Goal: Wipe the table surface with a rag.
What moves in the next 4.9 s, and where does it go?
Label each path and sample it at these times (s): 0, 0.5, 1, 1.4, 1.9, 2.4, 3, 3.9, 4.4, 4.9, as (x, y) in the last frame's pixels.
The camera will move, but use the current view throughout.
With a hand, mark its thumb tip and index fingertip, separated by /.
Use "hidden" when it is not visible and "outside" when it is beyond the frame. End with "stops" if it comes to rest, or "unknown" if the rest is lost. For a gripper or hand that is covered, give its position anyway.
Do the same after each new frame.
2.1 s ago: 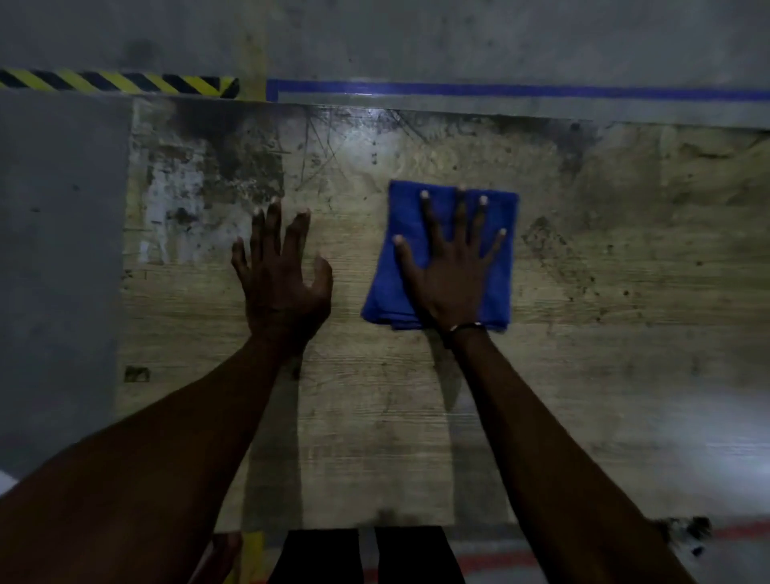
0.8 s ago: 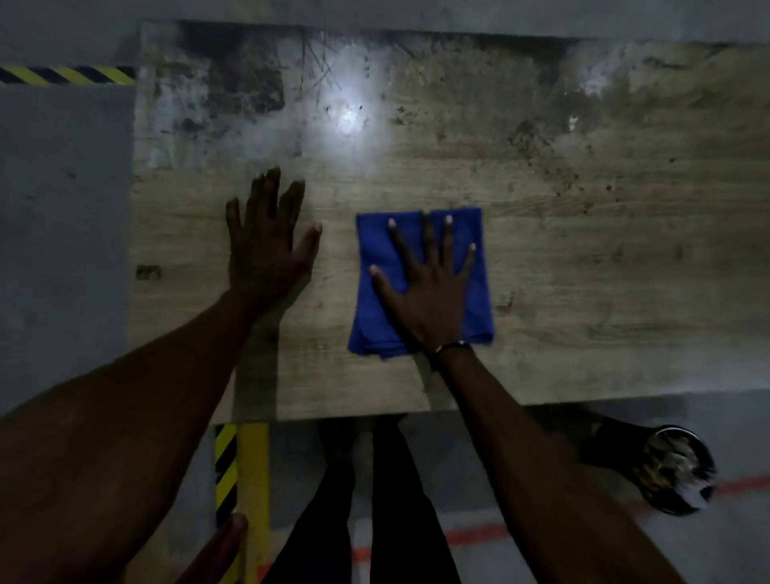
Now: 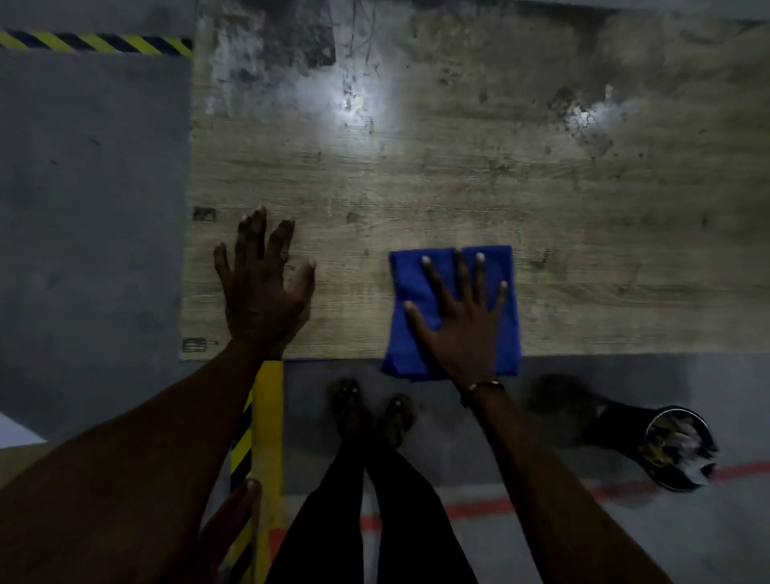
folded blue rag: (452, 313) (388, 300) (347, 275) (349, 268) (354, 283) (360, 273) (375, 186) (328, 102) (317, 82) (314, 52)
left hand: (307, 261)/(284, 218) (301, 259)/(271, 220) (247, 245)/(224, 207) (231, 241)/(211, 202) (231, 239)/(215, 202) (230, 240)/(213, 201) (242, 122)/(221, 85) (247, 128)/(221, 84) (246, 128)/(219, 80) (245, 123)/(218, 77)
right hand: (411, 304)/(435, 259) (343, 294)/(362, 246) (299, 264)/(329, 218) (303, 254)/(336, 209) (311, 264)/(347, 223) (317, 254)/(354, 212) (332, 171)/(365, 128) (282, 94)/(304, 48) (271, 75)/(290, 27) (267, 42)/outside

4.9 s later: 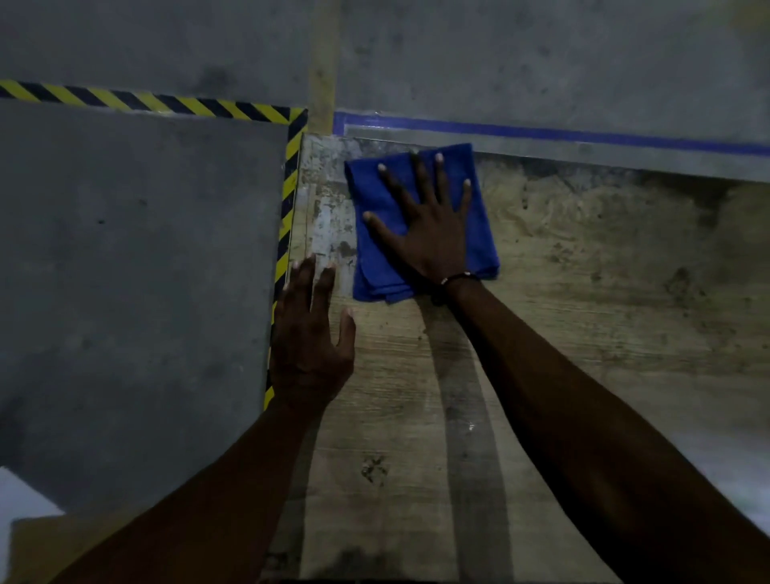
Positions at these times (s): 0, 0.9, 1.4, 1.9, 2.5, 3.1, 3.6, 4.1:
folded blue rag: (419, 223) (497, 303) (510, 299) (378, 499) (338, 371) (345, 325) (362, 204) (360, 204)
left hand: (344, 307)/(322, 261) (343, 308)/(323, 265) (343, 307)/(323, 266) (327, 322)/(326, 281) (184, 362)/(193, 339) (248, 328)/(256, 307) (304, 295)/(279, 261) (304, 297)/(279, 261)
right hand: (371, 215)/(394, 165) (456, 279)/(496, 241) (464, 278)/(503, 241) (332, 473)/(371, 425) (284, 350)/(328, 307) (293, 306)/(335, 260) (306, 185)/(341, 141) (305, 185)/(341, 141)

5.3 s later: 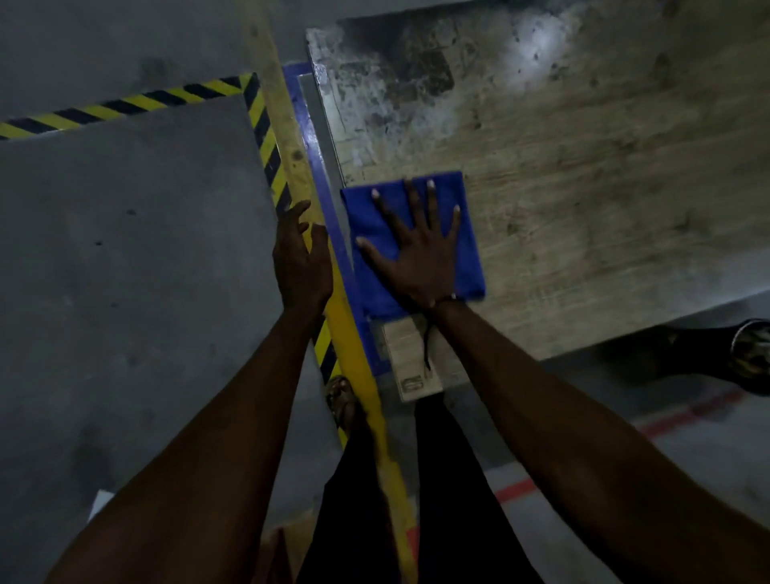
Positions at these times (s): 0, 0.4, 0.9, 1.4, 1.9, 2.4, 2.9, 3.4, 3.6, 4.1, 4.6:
folded blue rag: (413, 244) (430, 326) (545, 192) (506, 89) (439, 61) (547, 169) (635, 194) (733, 223) outside (714, 80) (613, 41)
left hand: (318, 223)/(310, 206) (340, 231)/(331, 209) (423, 228)/(418, 188) (422, 163)/(405, 122) (422, 164)/(404, 121) (431, 154)/(403, 127) (437, 151)/(406, 124) (588, 191)/(575, 154) (604, 122)/(585, 88) (592, 105)/(574, 73) (587, 107)/(569, 74)
right hand: (363, 241)/(386, 190) (382, 328)/(399, 278) (504, 175)/(535, 138) (465, 84)/(478, 39) (398, 64)/(403, 18) (504, 161)/(526, 117) (595, 175)/(623, 146) (687, 226)/(692, 184) (744, 128)/(761, 100) (675, 82)/(683, 40) (584, 45)/(580, 5)

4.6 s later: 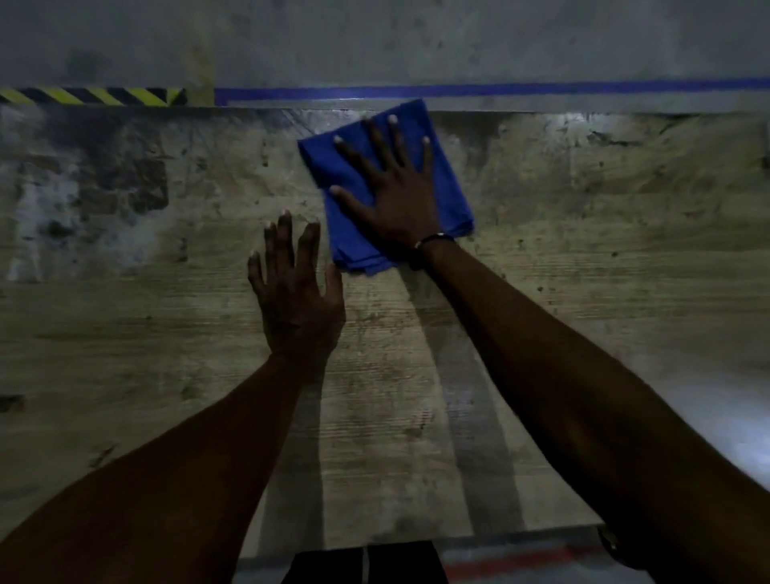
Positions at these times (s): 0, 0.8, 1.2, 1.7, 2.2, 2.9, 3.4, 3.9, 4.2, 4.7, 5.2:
folded blue rag: (385, 187) (552, 415) (578, 439) (639, 283) (650, 185) (690, 311) (764, 446) outside (759, 390) (765, 425) (767, 452)
left hand: (326, 262)/(306, 221) (331, 266)/(308, 224) (457, 328)/(444, 286) (526, 295)/(511, 254) (527, 295)/(514, 250) (533, 296)/(515, 254) (534, 296)/(514, 257) (661, 384)/(642, 347) (656, 382)/(641, 346) (660, 384)/(642, 345) (667, 388)/(642, 347)
right hand: (336, 189)/(348, 138) (505, 398)/(530, 352) (530, 446)/(533, 393) (603, 266)/(628, 225) (616, 168)/(642, 130) (648, 292)/(678, 251) (710, 430)/(732, 386) (736, 441)/(759, 396) (740, 376)/(757, 333) (741, 408)/(768, 367) (739, 438)/outside

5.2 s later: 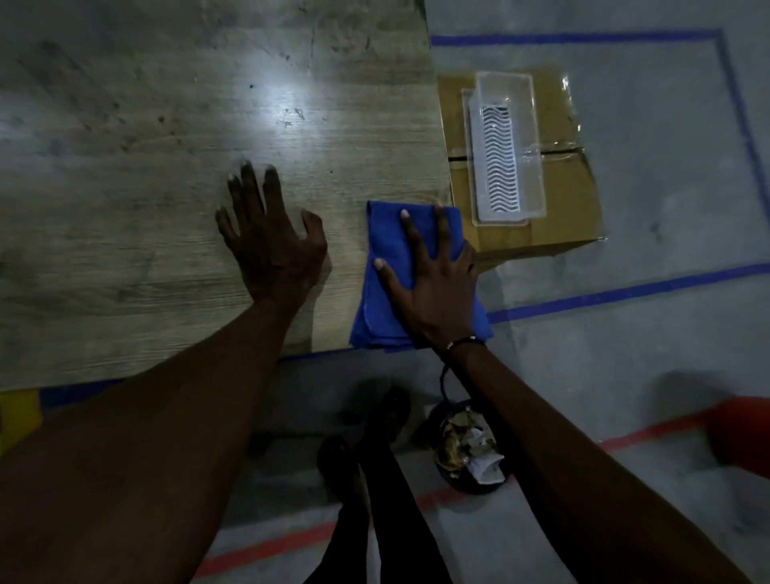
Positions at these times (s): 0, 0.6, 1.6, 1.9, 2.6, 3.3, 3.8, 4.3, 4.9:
folded blue rag: (417, 277) (415, 276) (400, 128) (407, 190) (406, 172) (398, 100) (398, 104) (383, 18) (381, 12)
left hand: (302, 214)/(262, 168) (301, 212)/(262, 169) (324, 102)/(301, 55) (322, 103)/(302, 52) (320, 100)/(300, 47) (321, 107)/(300, 51) (322, 106)/(300, 51) (318, 98)/(296, 48) (277, 31)/outside
right hand: (383, 262)/(414, 214) (379, 263)/(413, 212) (366, 112)/(395, 64) (373, 176)/(400, 128) (372, 157)/(399, 114) (364, 84)/(394, 43) (365, 89)/(393, 44) outside outside

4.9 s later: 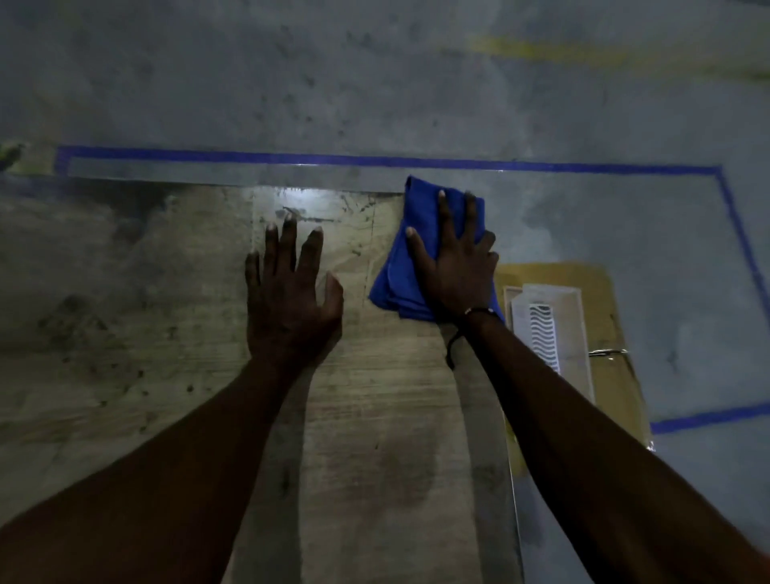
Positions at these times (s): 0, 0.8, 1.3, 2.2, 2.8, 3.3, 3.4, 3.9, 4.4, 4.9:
folded blue rag: (438, 252) (438, 242) (398, 244) (248, 240) (285, 237) (166, 237) (211, 238) (132, 228) (221, 231) outside
left hand: (329, 278)/(309, 227) (331, 277)/(308, 225) (326, 278)/(280, 230) (157, 272)/(109, 222) (146, 272)/(106, 220) (12, 257)/outside (9, 256)/outside (12, 258)/outside (5, 259)/outside outside
right hand: (413, 234)/(448, 196) (411, 227)/(408, 182) (356, 234)/(345, 188) (191, 238)/(181, 182) (229, 230)/(227, 179) (104, 236)/(91, 180) (155, 234)/(145, 182) (65, 222)/(60, 166) (172, 224)/(164, 170) outside

